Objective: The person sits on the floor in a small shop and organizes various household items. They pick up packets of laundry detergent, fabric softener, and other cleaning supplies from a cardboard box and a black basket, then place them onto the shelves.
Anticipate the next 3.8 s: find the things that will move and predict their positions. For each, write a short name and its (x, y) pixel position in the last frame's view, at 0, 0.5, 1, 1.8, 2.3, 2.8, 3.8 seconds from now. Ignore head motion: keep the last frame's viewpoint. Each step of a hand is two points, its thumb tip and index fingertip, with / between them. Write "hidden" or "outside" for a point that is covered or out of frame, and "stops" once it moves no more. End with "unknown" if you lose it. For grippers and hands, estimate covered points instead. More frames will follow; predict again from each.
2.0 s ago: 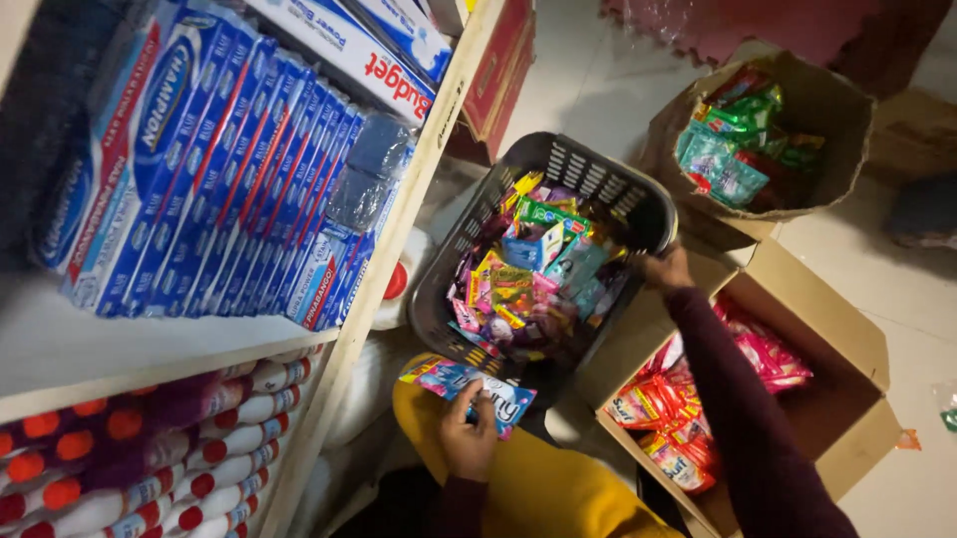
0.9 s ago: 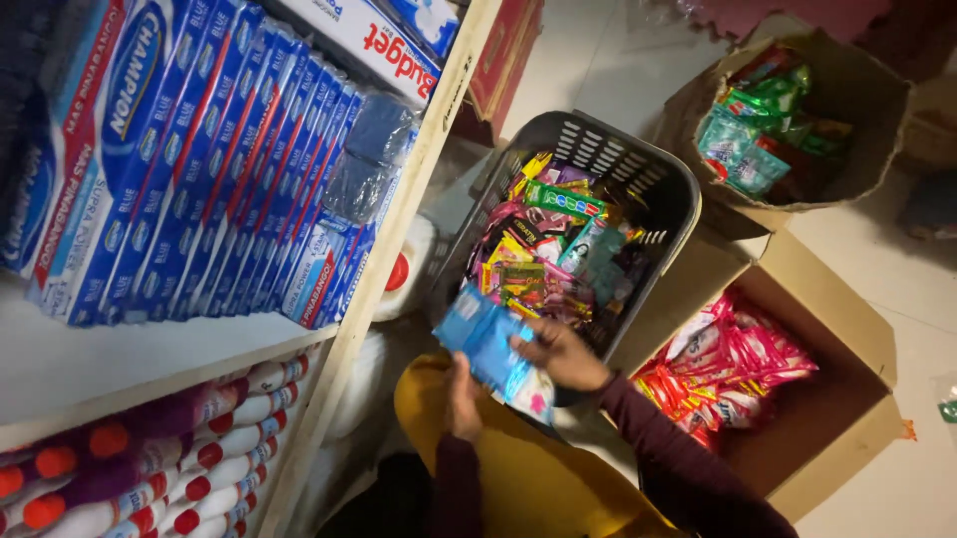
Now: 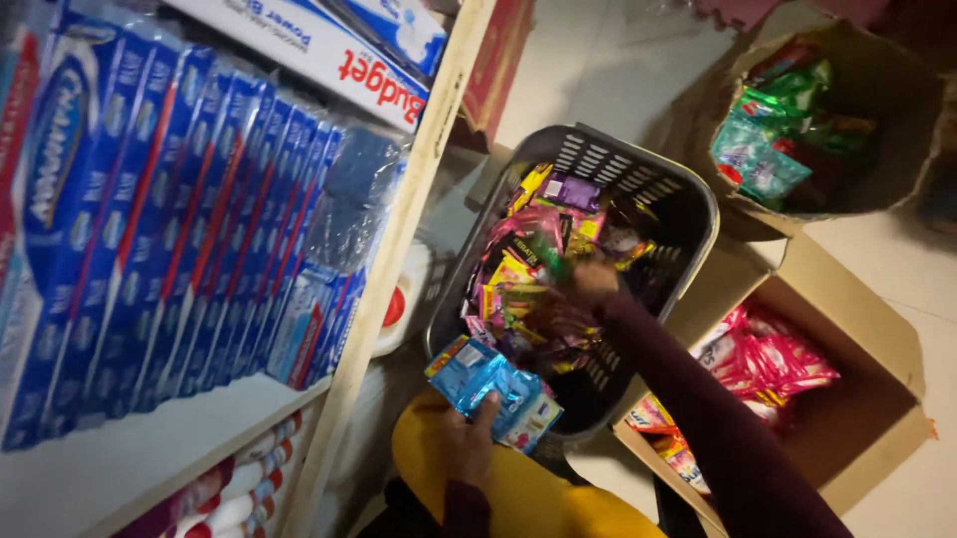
green sachet strip: (550, 260) (651, 193) (779, 112) (779, 112) (779, 112) hidden hidden
teal sachet strip: (611, 280) (611, 280) (611, 280) (589, 290) (586, 311) (795, 123) (819, 117)
right hand: (576, 270)/(572, 254) (634, 220)/(649, 202) (757, 152)/(761, 155) (578, 324)/(592, 304) (589, 315)/(587, 298) (791, 154)/(759, 157) (580, 269)/(597, 227)

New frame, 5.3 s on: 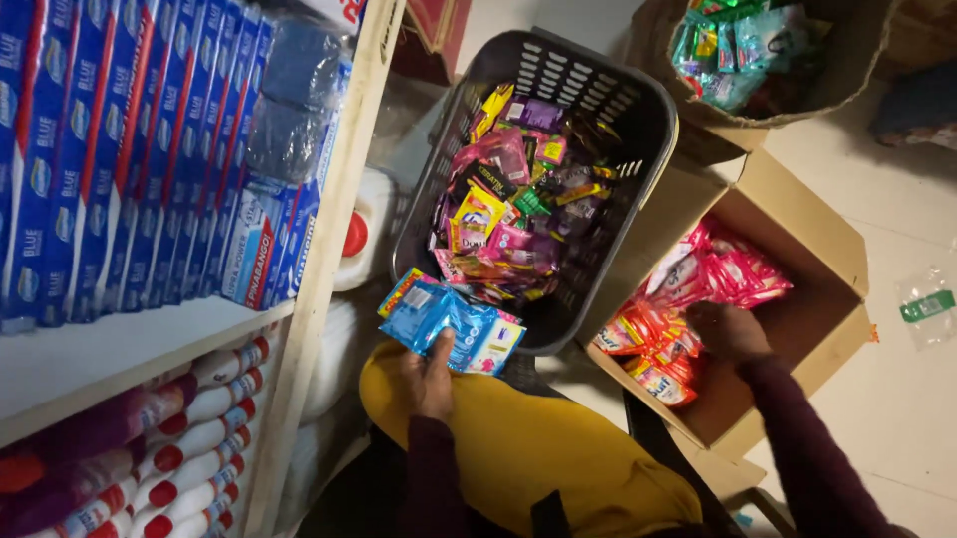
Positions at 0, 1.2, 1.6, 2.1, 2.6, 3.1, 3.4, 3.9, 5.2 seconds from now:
blue Downy sachet bunch: (450, 324) (457, 321) (458, 323) (454, 337) (457, 334) (464, 334) (467, 331) (467, 334) (462, 328)
green and yellow sachet strip: (531, 202) (520, 213) (514, 209) (548, 172) (539, 174) (540, 157) (529, 162) (643, 193) (725, 161)
left hand: (447, 334)/(448, 327) (453, 330)/(457, 329) (454, 332)/(458, 331) (448, 342)/(451, 337) (454, 342)/(458, 340) (461, 342)/(465, 344) (463, 341)/(465, 340) (461, 341)/(464, 337) (455, 334)/(454, 327)
right hand: (689, 318)/(688, 304) (507, 236)/(531, 215) (518, 234)/(525, 220) (550, 208)/(548, 194) (533, 187)/(572, 163) (521, 192)/(557, 178) (531, 198)/(543, 179) (644, 163)/(645, 165) (715, 145)/(714, 135)

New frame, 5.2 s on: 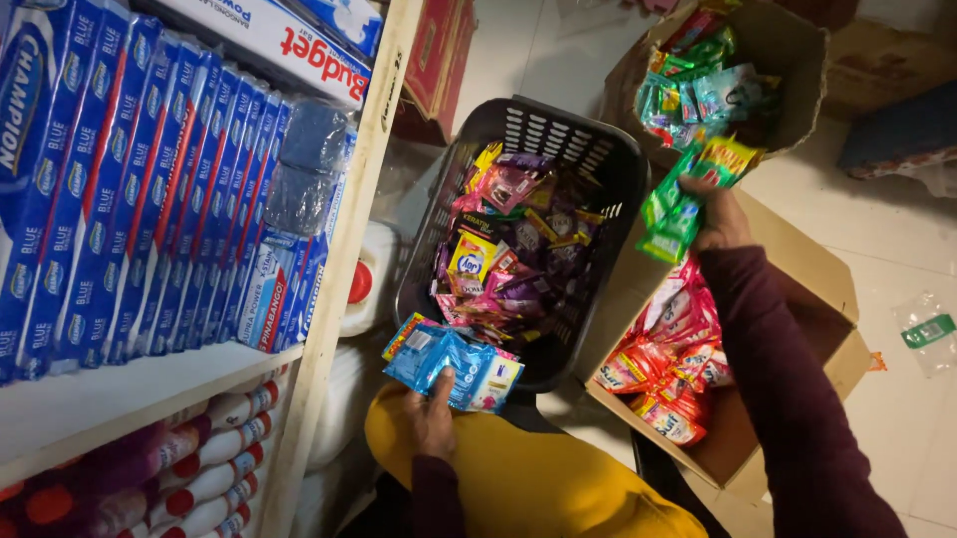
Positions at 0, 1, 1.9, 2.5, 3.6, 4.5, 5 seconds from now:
blue Downy sachet bunch: (453, 365) (448, 360) (449, 356) (444, 362) (436, 466) outside hidden
green and yellow sachet strip: (692, 197) (686, 134) stops
pink Palmolive sachet pair: hidden (515, 287) (509, 280) (524, 268) (524, 308) (478, 312) outside
left hand: (446, 371)/(445, 364) (447, 368)/(449, 363) (454, 368)/(456, 363) (451, 370)/(452, 365) (463, 417)/(460, 401) (409, 424)/(393, 398) outside/(303, 457)
right hand: (681, 183)/(680, 174) (532, 259)/(538, 246) (509, 280)/(530, 278) (534, 273)/(531, 262) (563, 311)/(538, 290) (525, 303)/(527, 311) (430, 526)/(423, 528)

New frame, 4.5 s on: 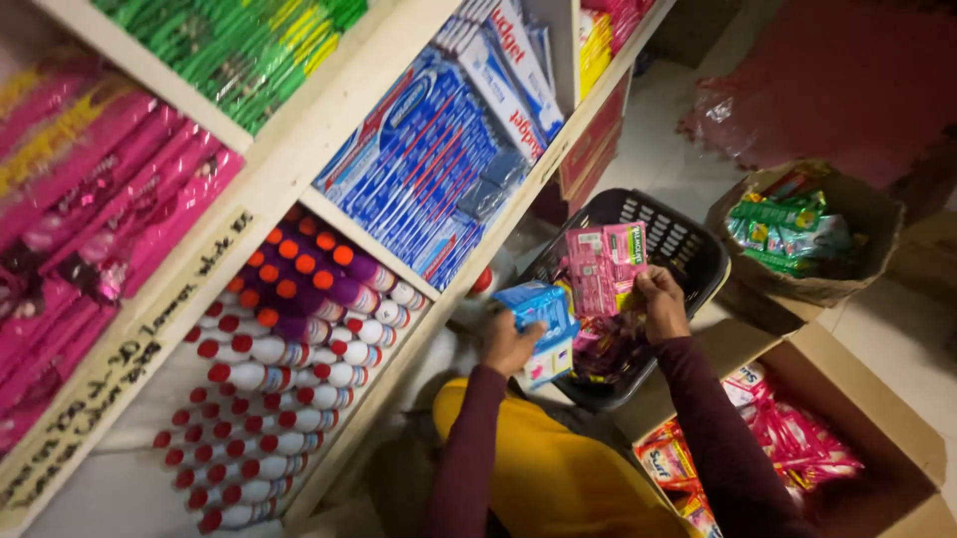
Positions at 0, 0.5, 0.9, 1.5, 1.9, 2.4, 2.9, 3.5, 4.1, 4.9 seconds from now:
blue Downy sachet bunch: (538, 329) (543, 355) (505, 452) stops
pink Palmolive sachet pair: (606, 266) (507, 323) (439, 355) (322, 471) (137, 528) outside outside outside outside outside
left hand: (541, 325)/(533, 307) (463, 304)/(502, 283) (404, 362)/(394, 313) (264, 482)/(290, 457) outside/(114, 522) outside outside outside outside outside
right hand: (640, 274)/(640, 280) (576, 321)/(571, 322) (510, 363)/(510, 309) (387, 358)/(375, 346) (279, 452)/(265, 440) outside outside outside outside outside

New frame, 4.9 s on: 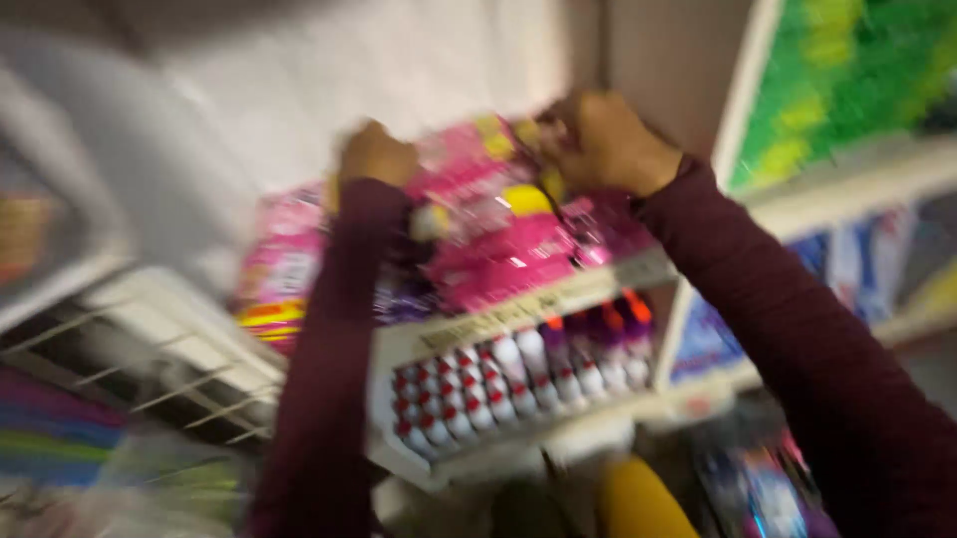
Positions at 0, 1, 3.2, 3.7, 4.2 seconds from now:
left hand: (398, 142)/(376, 136) outside/(683, 516) unknown
right hand: (543, 148)/(542, 123) outside outside outside outside

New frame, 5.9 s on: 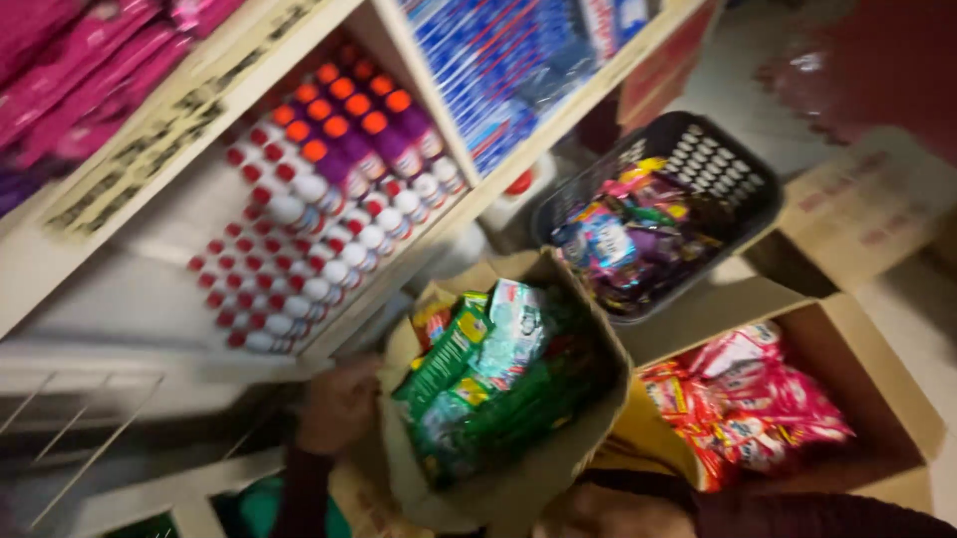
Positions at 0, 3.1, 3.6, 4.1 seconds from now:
worn cardboard box of green sachets: (505, 392) (522, 355) (508, 384) (508, 384)
black Keratin Plus sachet: hidden (616, 204) (565, 253) (519, 250)
white and pink sachet: hidden (617, 241) (599, 304) (624, 254)
left hand: (377, 375)/(378, 373) (483, 372)/(478, 359) (528, 283)/(491, 232) (497, 271)/(499, 265)
right hand: outside/(567, 535) (637, 208)/(635, 194) (591, 240)/(594, 234) (648, 219)/(641, 226)

